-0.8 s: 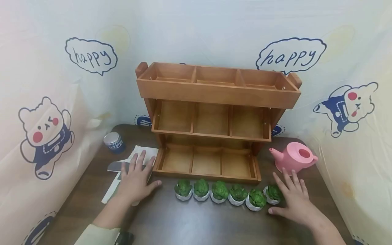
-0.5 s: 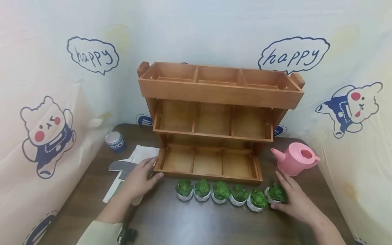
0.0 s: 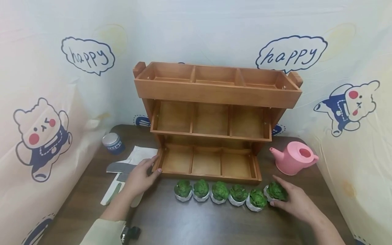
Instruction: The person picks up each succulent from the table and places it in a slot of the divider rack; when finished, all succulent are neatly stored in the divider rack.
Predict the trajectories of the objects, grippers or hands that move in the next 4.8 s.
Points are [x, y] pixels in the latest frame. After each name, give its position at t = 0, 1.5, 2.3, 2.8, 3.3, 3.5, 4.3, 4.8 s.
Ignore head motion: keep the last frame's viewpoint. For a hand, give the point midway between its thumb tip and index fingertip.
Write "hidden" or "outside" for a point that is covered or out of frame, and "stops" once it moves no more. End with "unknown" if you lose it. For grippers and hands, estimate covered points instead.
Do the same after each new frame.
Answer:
green succulent in white pot: [275, 193] [260, 177] [244, 169] [238, 166] [234, 167] stops
right hand: [266, 189] [253, 175] [236, 168] [230, 164] [225, 166] [224, 166] [227, 167] [234, 169]

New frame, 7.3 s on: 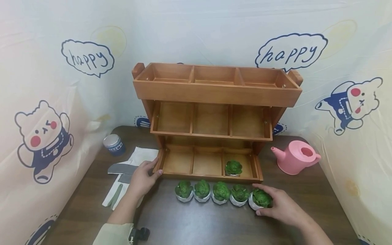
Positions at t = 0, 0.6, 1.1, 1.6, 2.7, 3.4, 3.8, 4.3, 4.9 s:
green succulent in white pot: [260, 199] [262, 192] [259, 185] [254, 180] [235, 169] [223, 164] [215, 161] [206, 162] [202, 164]
right hand: [249, 199] [251, 191] [248, 184] [244, 179] [225, 169] [213, 164] [204, 160] [196, 161] [192, 163]

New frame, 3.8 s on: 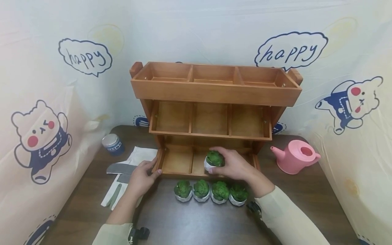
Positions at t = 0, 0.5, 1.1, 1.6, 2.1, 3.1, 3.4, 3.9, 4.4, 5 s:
green succulent in white pot: [214, 161] [205, 162] [201, 163] stops
right hand: [204, 160] [195, 161] [191, 163] [190, 165] [193, 164] [206, 168] [212, 173] [219, 177] [226, 179] [229, 185]

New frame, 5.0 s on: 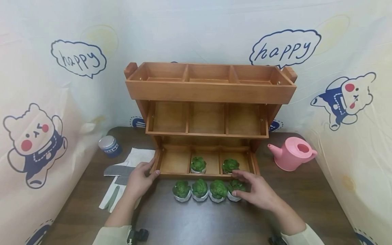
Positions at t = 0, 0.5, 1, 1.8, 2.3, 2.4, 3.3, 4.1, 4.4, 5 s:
green succulent in white pot: [236, 191] [236, 191] [237, 190] [238, 188] [237, 183] [237, 182] [220, 174] [201, 168] [195, 166] [182, 163]
right hand: [227, 183] [227, 187] [227, 190] [228, 187] [229, 183] [228, 181] [210, 174] [192, 169] [186, 165] [171, 162]

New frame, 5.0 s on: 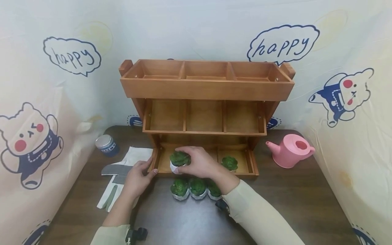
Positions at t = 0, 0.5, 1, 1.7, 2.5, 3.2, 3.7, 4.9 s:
green succulent in white pot: [179, 162] [172, 161] [167, 159] [164, 160] stops
right hand: [169, 161] [161, 160] [158, 158] [155, 160] [156, 161] [163, 159] [170, 163] [194, 169]

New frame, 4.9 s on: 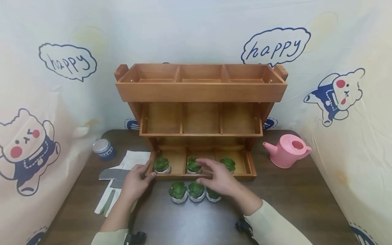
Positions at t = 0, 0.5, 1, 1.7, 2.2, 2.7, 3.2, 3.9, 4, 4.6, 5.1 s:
green succulent in white pot: [213, 194] [213, 194] [213, 194] [215, 191] [216, 191] [216, 190] [219, 184] [223, 172] [223, 169] [227, 153] [231, 139]
right hand: [191, 171] [199, 177] [206, 183] [206, 190] [207, 191] [209, 191] [212, 183] [216, 171] [216, 169] [222, 153] [226, 138]

